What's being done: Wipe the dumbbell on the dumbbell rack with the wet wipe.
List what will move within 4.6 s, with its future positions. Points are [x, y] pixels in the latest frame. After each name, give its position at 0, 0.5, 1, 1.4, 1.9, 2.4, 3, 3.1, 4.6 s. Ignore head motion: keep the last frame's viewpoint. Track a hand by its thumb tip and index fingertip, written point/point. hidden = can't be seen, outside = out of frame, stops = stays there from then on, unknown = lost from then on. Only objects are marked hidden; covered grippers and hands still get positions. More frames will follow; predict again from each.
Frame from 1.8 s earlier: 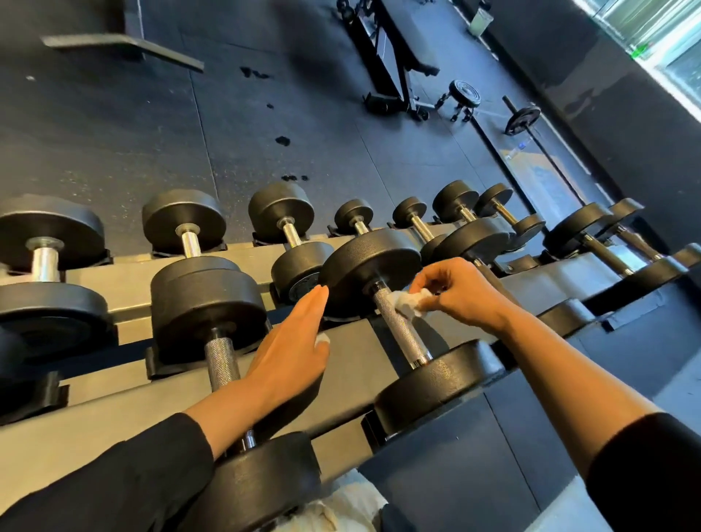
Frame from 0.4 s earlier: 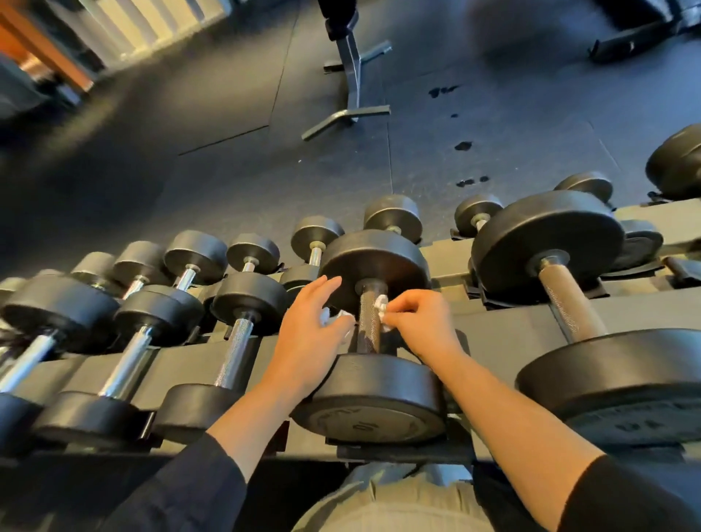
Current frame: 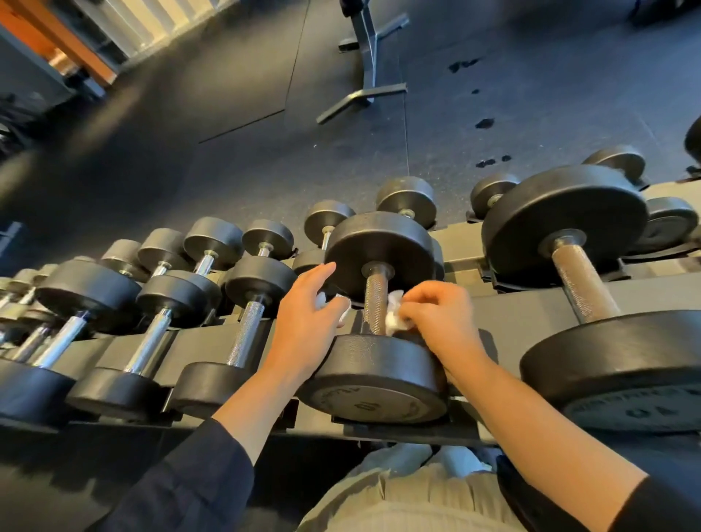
white wet wipe: [395, 313] [372, 322] [435, 251] [520, 247] [533, 271] [556, 282] [573, 309] [577, 313] [637, 293]
small balled-up white wipe: [333, 306] [333, 305] [401, 251] hidden hidden hidden hidden hidden [586, 264]
left hand: [344, 289]/[335, 255] [344, 286]/[334, 252] [417, 255]/[429, 210] [480, 260]/[494, 199] [476, 291]/[488, 222] [476, 290]/[489, 225] [475, 289]/[488, 225] [475, 288]/[487, 223] [622, 251]/[593, 205]
right hand: [400, 309]/[394, 306] [381, 324]/[377, 320] [426, 254]/[435, 229] [546, 236]/[524, 220] [550, 271]/[526, 271] [562, 269]/[551, 261] [584, 306]/[578, 296] [586, 303]/[585, 296] [639, 293]/[636, 286]

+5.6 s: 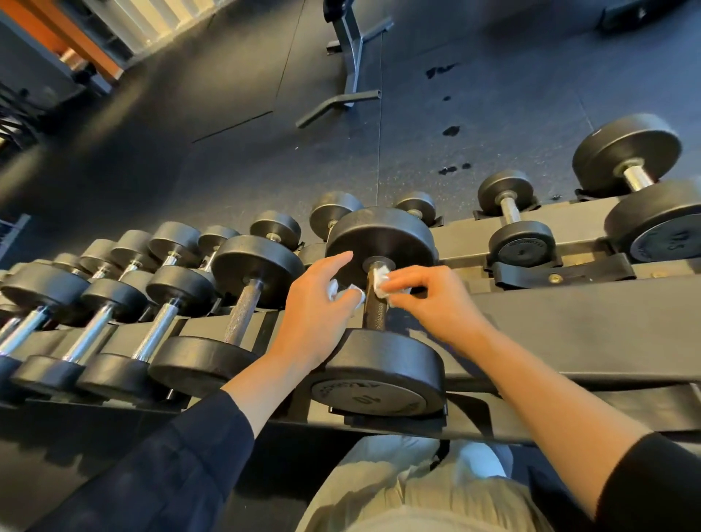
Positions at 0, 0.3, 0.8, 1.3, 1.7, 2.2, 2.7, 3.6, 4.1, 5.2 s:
white wet wipe: [381, 281] [397, 308] [653, 277] outside outside outside outside outside outside outside
small balled-up white wipe: [344, 293] [353, 282] [572, 277] [690, 272] outside outside outside outside outside outside
left hand: [358, 280]/[353, 243] [371, 274]/[367, 230] [605, 279]/[628, 220] outside outside outside outside outside outside outside
right hand: [387, 296]/[377, 284] [405, 314]/[399, 304] [641, 304]/[661, 283] outside outside outside outside outside outside outside

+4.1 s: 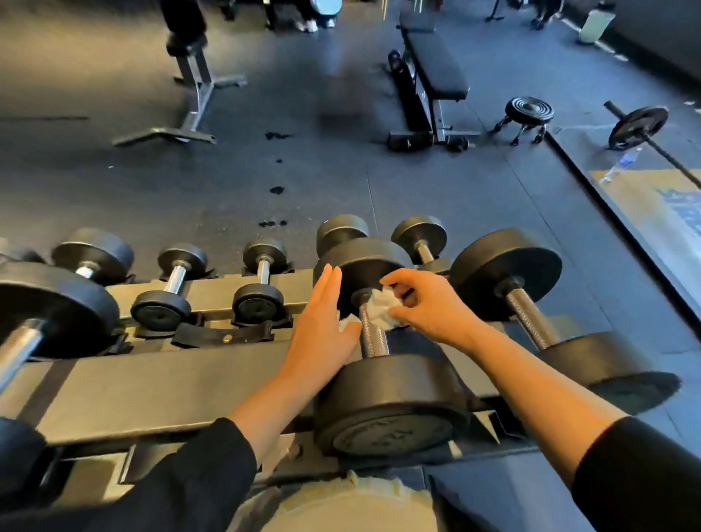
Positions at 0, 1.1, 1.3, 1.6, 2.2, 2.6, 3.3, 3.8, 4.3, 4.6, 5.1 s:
white wet wipe: [382, 308] [383, 321] [388, 332] [397, 341] [392, 340] [392, 324] [416, 298] [528, 254] [502, 299] [503, 306] [530, 318]
small balled-up white wipe: [349, 322] [364, 323] [362, 322] [357, 326] [355, 324] [352, 322] [391, 287] [456, 289] [453, 310] stops
left hand: [359, 316]/[338, 260] [382, 314]/[369, 270] [381, 316]/[370, 273] [375, 313]/[363, 274] [371, 312]/[361, 275] [369, 311]/[361, 275] [406, 280]/[408, 249] [469, 282]/[477, 255] [461, 307]/[468, 255] [461, 306]/[469, 257] [460, 307]/[470, 260]
right hand: [389, 309]/[379, 289] [387, 325]/[380, 315] [387, 337]/[388, 333] [395, 331]/[397, 329] [385, 351]/[387, 327] [395, 334]/[400, 316] [432, 293]/[435, 278] [553, 248]/[554, 238] [513, 306]/[498, 293] [512, 310]/[500, 312] [545, 321]/[525, 320]

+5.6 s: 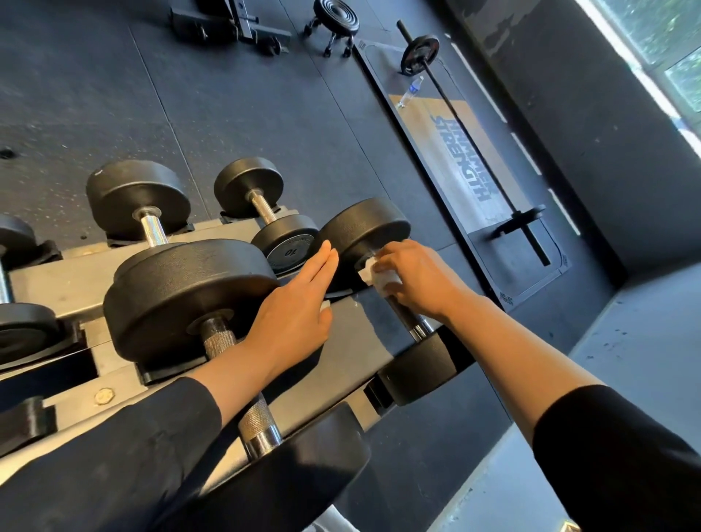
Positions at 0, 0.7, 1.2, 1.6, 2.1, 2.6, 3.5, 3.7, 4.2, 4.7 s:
white wet wipe: [378, 276] [421, 280] [386, 264] [429, 299] [393, 267] [420, 300] [418, 283] [412, 288] [431, 289] [482, 239]
small balled-up white wipe: [325, 306] [327, 304] [356, 298] [380, 293] [408, 287] [399, 291] [403, 288] [405, 286] [411, 283] [451, 234]
left hand: [330, 303]/[335, 247] [335, 300]/[340, 245] [380, 280]/[373, 215] [421, 277]/[392, 225] [421, 271]/[399, 239] [407, 282]/[387, 241] [410, 279]/[391, 245] [413, 278]/[395, 243] [421, 272]/[406, 236] [465, 228]/[454, 193]
right hand: [382, 284]/[370, 266] [431, 280]/[421, 269] [397, 263]/[380, 258] [425, 305]/[423, 306] [396, 264]/[388, 257] [414, 293]/[417, 291] [413, 284]/[422, 273] [409, 290]/[410, 281] [428, 287]/[434, 281] [481, 236]/[484, 228]

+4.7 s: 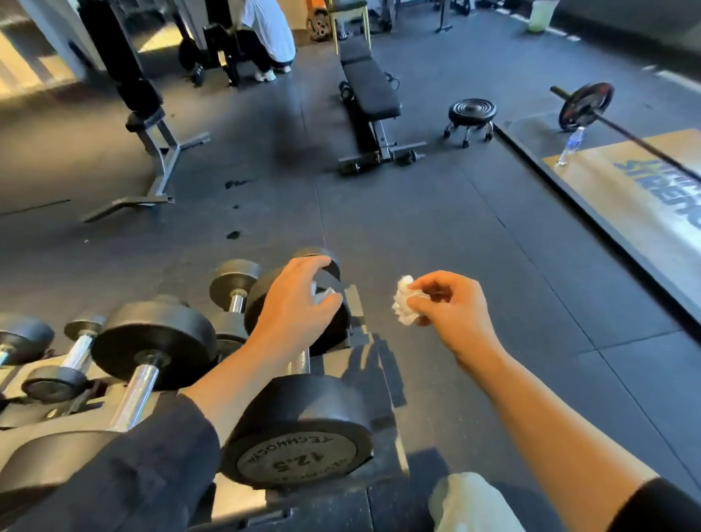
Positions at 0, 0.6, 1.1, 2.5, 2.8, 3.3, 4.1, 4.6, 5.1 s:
white wet wipe: [409, 301] [460, 191] [348, 162] [298, 241] [279, 243] [284, 270] [305, 308] [306, 281] [312, 301]
small balled-up white wipe: [322, 293] [411, 220] [329, 195] [342, 241] [332, 245] [317, 251] hidden hidden hidden
left hand: [338, 286]/[331, 251] [424, 210]/[406, 196] [333, 187]/[312, 182] [335, 238]/[340, 260] [319, 227]/[328, 238] [305, 257]/[322, 265] [310, 265]/[330, 281] stops
right hand: [409, 296]/[408, 286] [462, 192]/[458, 180] [350, 164]/[340, 157] [299, 241]/[298, 243] [281, 242]/[282, 246] [284, 268]/[287, 272] [307, 307]/[309, 309] [306, 281]/[311, 279] [311, 299]/[315, 301]

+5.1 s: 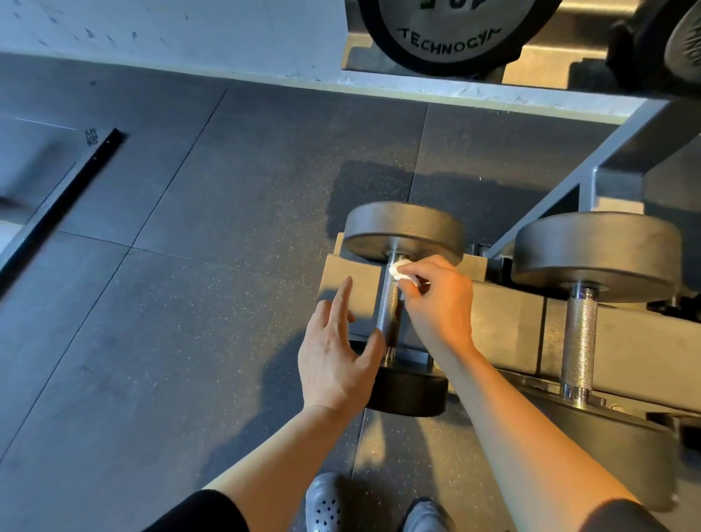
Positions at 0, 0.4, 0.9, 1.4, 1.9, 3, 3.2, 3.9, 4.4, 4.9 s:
white wet wipe: [402, 272] [393, 338] [374, 266] [376, 322] [376, 269] [528, 291] [557, 309] [559, 369] [580, 304] [586, 385]
left hand: [382, 329]/[353, 271] [382, 326]/[346, 275] [370, 323]/[339, 276] [362, 322]/[330, 282] [323, 344]/[324, 306] [493, 372]/[470, 331] [520, 390]/[501, 354] [545, 373]/[527, 347] [542, 376]/[533, 354] [542, 375]/[535, 354]
right hand: [402, 279]/[396, 267] [386, 339]/[379, 331] [391, 283]/[377, 267] [394, 340]/[368, 338] [400, 296]/[383, 288] [555, 307]/[526, 292] [588, 334]/[549, 314] [587, 369]/[550, 358] [606, 319]/[582, 299] [606, 385]/[587, 376]

